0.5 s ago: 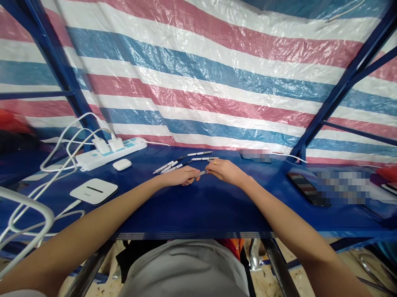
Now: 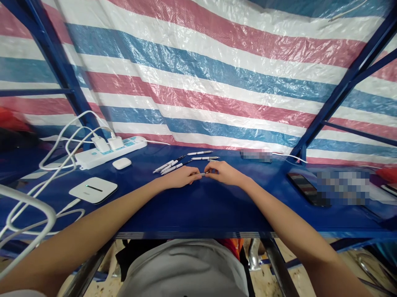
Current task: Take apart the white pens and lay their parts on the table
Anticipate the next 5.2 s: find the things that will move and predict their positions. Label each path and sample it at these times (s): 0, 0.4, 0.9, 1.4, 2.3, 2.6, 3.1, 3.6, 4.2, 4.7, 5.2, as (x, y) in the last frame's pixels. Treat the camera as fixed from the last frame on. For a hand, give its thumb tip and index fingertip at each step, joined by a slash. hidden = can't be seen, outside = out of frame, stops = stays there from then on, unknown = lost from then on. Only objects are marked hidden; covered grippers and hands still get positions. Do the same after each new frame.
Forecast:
grey pen grip section: (203, 174) (202, 173) (210, 169) (210, 165) stops
right hand: (206, 176)/(205, 175) (208, 175)/(206, 174) (216, 170)/(214, 169) (215, 168)/(215, 168) (209, 177)/(205, 175) (217, 165)/(214, 163) (220, 168)/(222, 165) (222, 163)/(224, 164) (207, 175)/(207, 179) (204, 179)/(206, 180) (204, 176)/(207, 180)

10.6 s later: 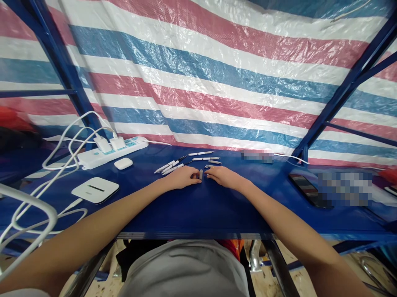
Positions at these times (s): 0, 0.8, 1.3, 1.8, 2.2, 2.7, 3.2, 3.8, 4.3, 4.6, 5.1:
grey pen grip section: (201, 174) (201, 173) (203, 174) (209, 176) (204, 174) (204, 170) (206, 170) (208, 173) (209, 172) (209, 169) (209, 166)
left hand: (201, 181)/(196, 182) (201, 180)/(197, 180) (203, 181)/(198, 182) (205, 178)/(203, 177) (203, 177)/(201, 177) (200, 179)/(197, 180) stops
right hand: (207, 177)/(203, 175) (207, 178)/(204, 178) (212, 166)/(212, 166) (210, 166)/(206, 165) (205, 176)/(203, 177) (208, 175)/(205, 172) (212, 173)/(210, 170) (212, 172)/(211, 171) (213, 173)/(213, 172) (214, 171)/(214, 171) (214, 168)/(215, 169)

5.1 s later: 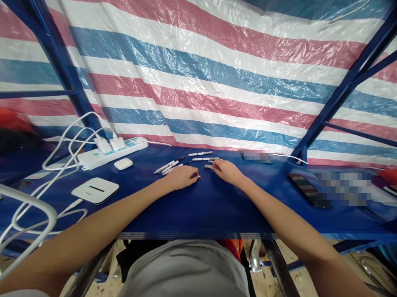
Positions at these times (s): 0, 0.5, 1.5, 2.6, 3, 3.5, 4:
grey pen grip section: (209, 167) (210, 168) (205, 173) (206, 169) (201, 172) (194, 169) (194, 170)
left hand: (198, 178)/(196, 179) (199, 178)/(196, 179) (199, 177)/(196, 176) (200, 177)/(196, 175) (200, 174)/(197, 174) (193, 173)/(189, 172) (193, 173)/(189, 173)
right hand: (214, 169)/(215, 169) (214, 170)/(214, 170) (210, 175)/(209, 175) (211, 171)/(209, 170) (207, 172)/(204, 170) (205, 181)/(203, 176) (209, 176)/(208, 172)

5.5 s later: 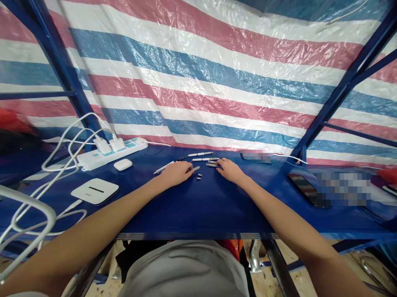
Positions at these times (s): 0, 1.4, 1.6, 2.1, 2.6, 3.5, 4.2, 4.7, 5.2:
grey pen grip section: (212, 165) (202, 172) stops
grey pen grip section: (213, 162) hidden hidden (213, 162) (209, 165) (204, 169) stops
white pen: (205, 159) (205, 159) (205, 159) (205, 159) (205, 159) (205, 159) (207, 159) (203, 162) (202, 167)
left hand: (194, 171)/(190, 173) (193, 168)/(195, 168) (194, 168)/(196, 169) (199, 171)/(197, 171) (198, 171)/(198, 171) (189, 164)/(189, 164) (187, 166)/(189, 165) (194, 165)/(197, 160) (196, 169)/(193, 169)
right hand: (218, 168)/(216, 167) (208, 173)/(206, 171) (207, 173)/(206, 171) (218, 165)/(219, 163) (214, 166)/(214, 165) (216, 166)/(213, 164) (215, 163)/(217, 159) (211, 164)/(209, 163) (208, 169)/(209, 169)

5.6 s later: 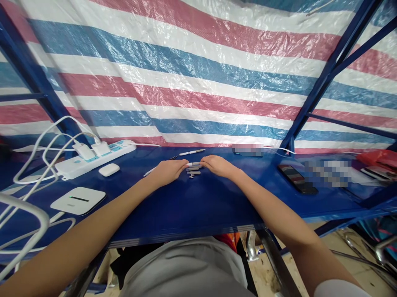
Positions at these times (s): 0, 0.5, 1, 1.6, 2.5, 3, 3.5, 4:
white pen: (194, 164) (194, 163) (195, 161) (193, 163) (193, 162) (188, 161) (183, 161) (180, 161)
right hand: (200, 165)/(201, 166) (199, 164)/(200, 164) (199, 163)/(198, 162) (199, 163)/(200, 165) (200, 163)/(200, 163) (204, 156)/(204, 155) (211, 149)/(210, 149) (210, 159)/(208, 159)

